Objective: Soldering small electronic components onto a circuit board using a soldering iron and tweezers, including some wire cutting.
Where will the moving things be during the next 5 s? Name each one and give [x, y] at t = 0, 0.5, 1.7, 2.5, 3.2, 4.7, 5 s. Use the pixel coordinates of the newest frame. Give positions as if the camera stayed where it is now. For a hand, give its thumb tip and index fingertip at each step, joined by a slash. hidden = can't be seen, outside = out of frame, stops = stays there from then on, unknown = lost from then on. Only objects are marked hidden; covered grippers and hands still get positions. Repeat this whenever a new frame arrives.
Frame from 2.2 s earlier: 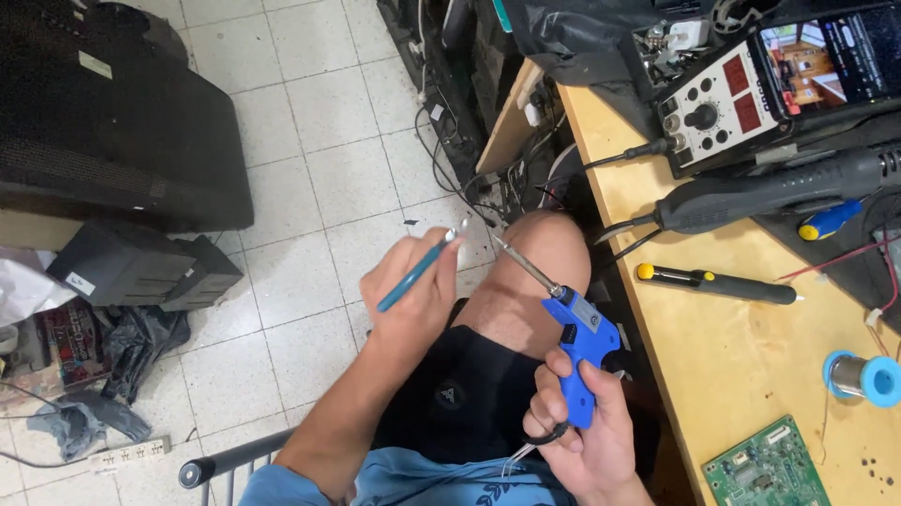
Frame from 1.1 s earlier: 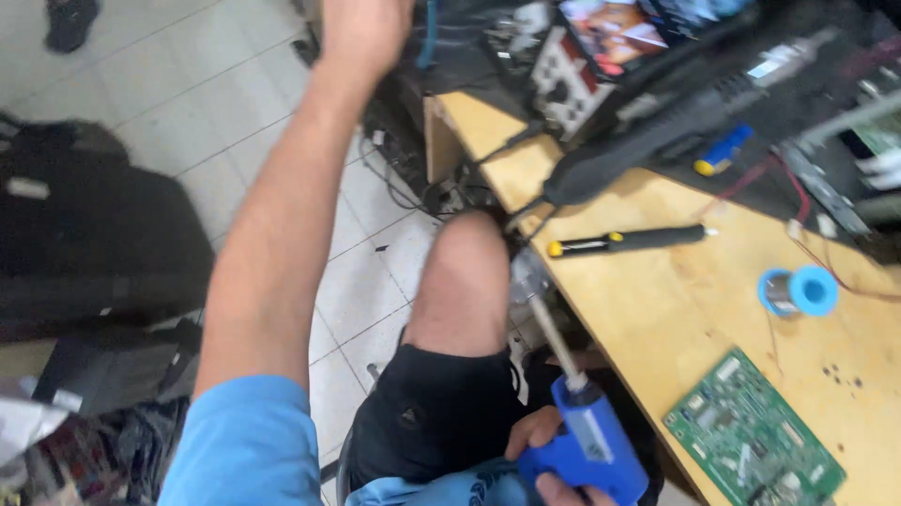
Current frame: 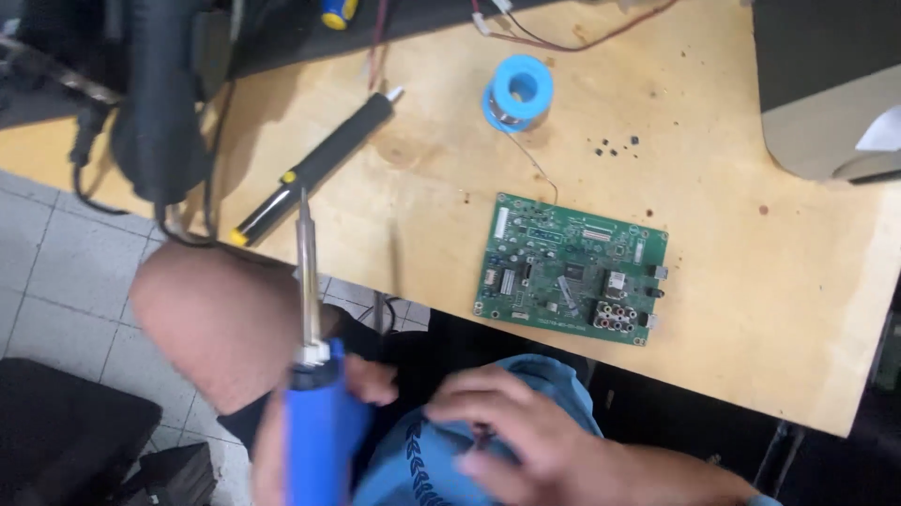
blue soldering gun: [315, 401] [304, 333] [398, 216] [423, 197] [420, 198] [421, 210] [420, 211]
left hand: [357, 404]/[367, 387] [279, 320]/[334, 322] [415, 225]/[397, 223] [453, 196]/[417, 214] [452, 201]/[417, 211] [456, 210]/[417, 226] [455, 213]/[417, 227]
right hand: [467, 455]/[440, 413] [561, 427]/[527, 448] [575, 257]/[591, 222] [570, 255]/[585, 221] stops

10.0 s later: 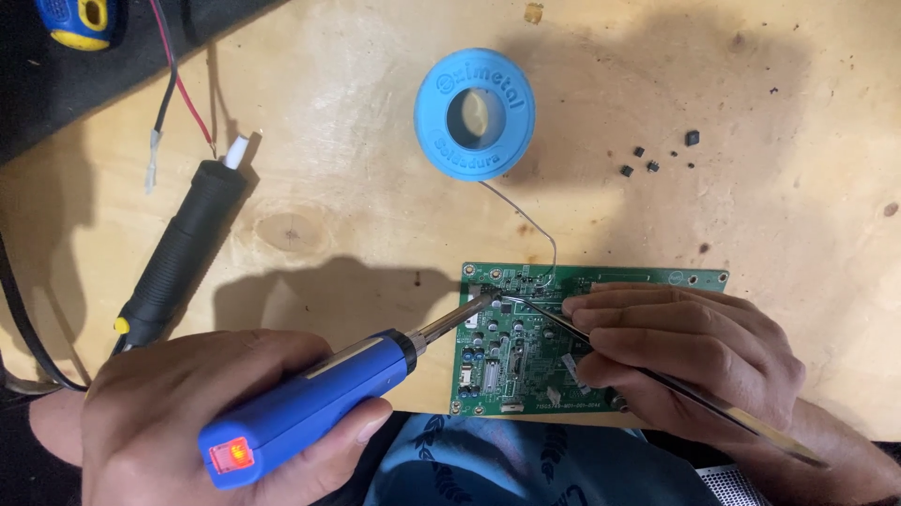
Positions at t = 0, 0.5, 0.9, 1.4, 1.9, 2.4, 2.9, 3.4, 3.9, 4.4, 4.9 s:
left hand: [397, 390]/[335, 388] [398, 388]/[340, 389] [401, 393]/[339, 381] [392, 413]/[334, 387] [392, 415]/[333, 393] [394, 417]/[335, 392] [406, 413]/[343, 395] [411, 399]/[343, 395] [400, 408]/[340, 394] [409, 389]/[342, 388] [404, 391]/[342, 382]

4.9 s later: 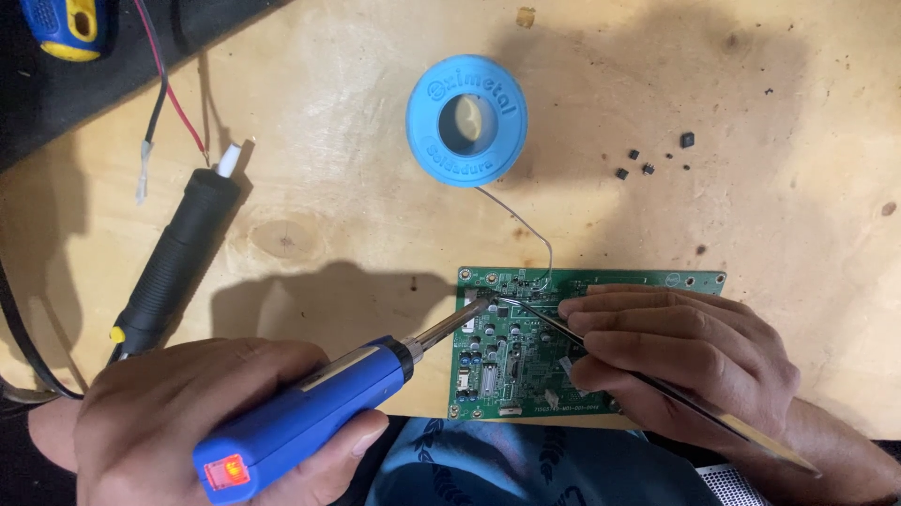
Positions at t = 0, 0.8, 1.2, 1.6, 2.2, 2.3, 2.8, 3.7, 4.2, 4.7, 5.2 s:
long metal tweezers: [660, 387] [660, 389] [660, 387] [659, 388] [661, 386] [660, 386] [672, 392] [640, 339] [623, 311] [613, 312] [610, 308]
right hand: [571, 364]/[591, 337] [568, 367]/[589, 336] [567, 368]/[590, 336] [565, 368]/[587, 335] [569, 367]/[591, 334] [568, 366]/[592, 335] [582, 373]/[604, 341] [558, 287]/[550, 273] [545, 278]/[522, 297] [537, 279]/[516, 293] [536, 276]/[516, 291]

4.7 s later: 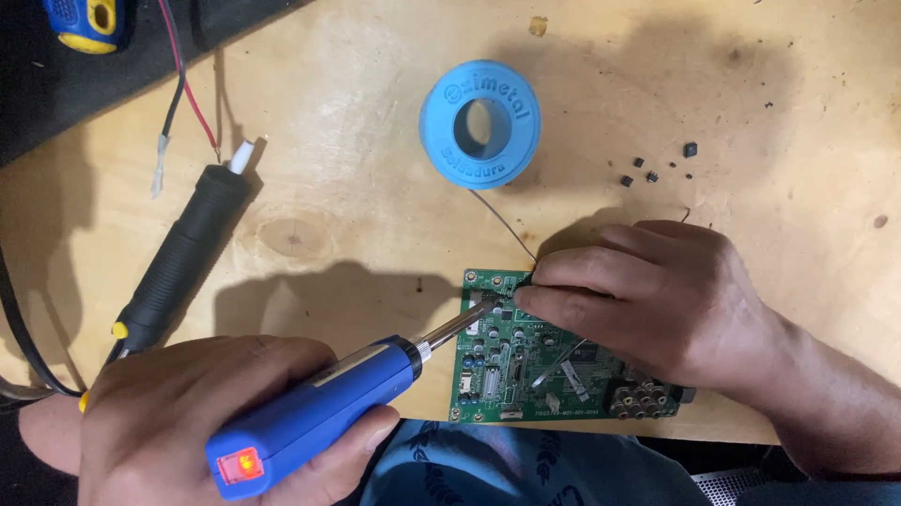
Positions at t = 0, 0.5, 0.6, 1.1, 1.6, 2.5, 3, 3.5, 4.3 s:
blue soldering gun: [342, 391] [342, 391] [341, 391] [342, 392] [342, 391] [341, 393] [340, 395] [343, 394] [267, 367]
long metal tweezers: [619, 316] [616, 313] [615, 313] [619, 313] [631, 312] [609, 313] [608, 312] [645, 305] [828, 327]
left hand: [404, 393]/[337, 396] [406, 395]/[336, 399] [405, 394]/[335, 399] [404, 390]/[337, 397] [403, 392]/[339, 400] [403, 395]/[336, 399] [406, 395]/[341, 394] [404, 397]/[338, 393] [260, 408]/[266, 364]
right hand: [544, 283]/[522, 297] [543, 280]/[522, 295] [542, 279]/[523, 295] [551, 276]/[524, 294] [582, 263]/[537, 284] [546, 284]/[520, 293] [548, 277]/[521, 293] [561, 264]/[546, 268] [862, 354]/[743, 293]

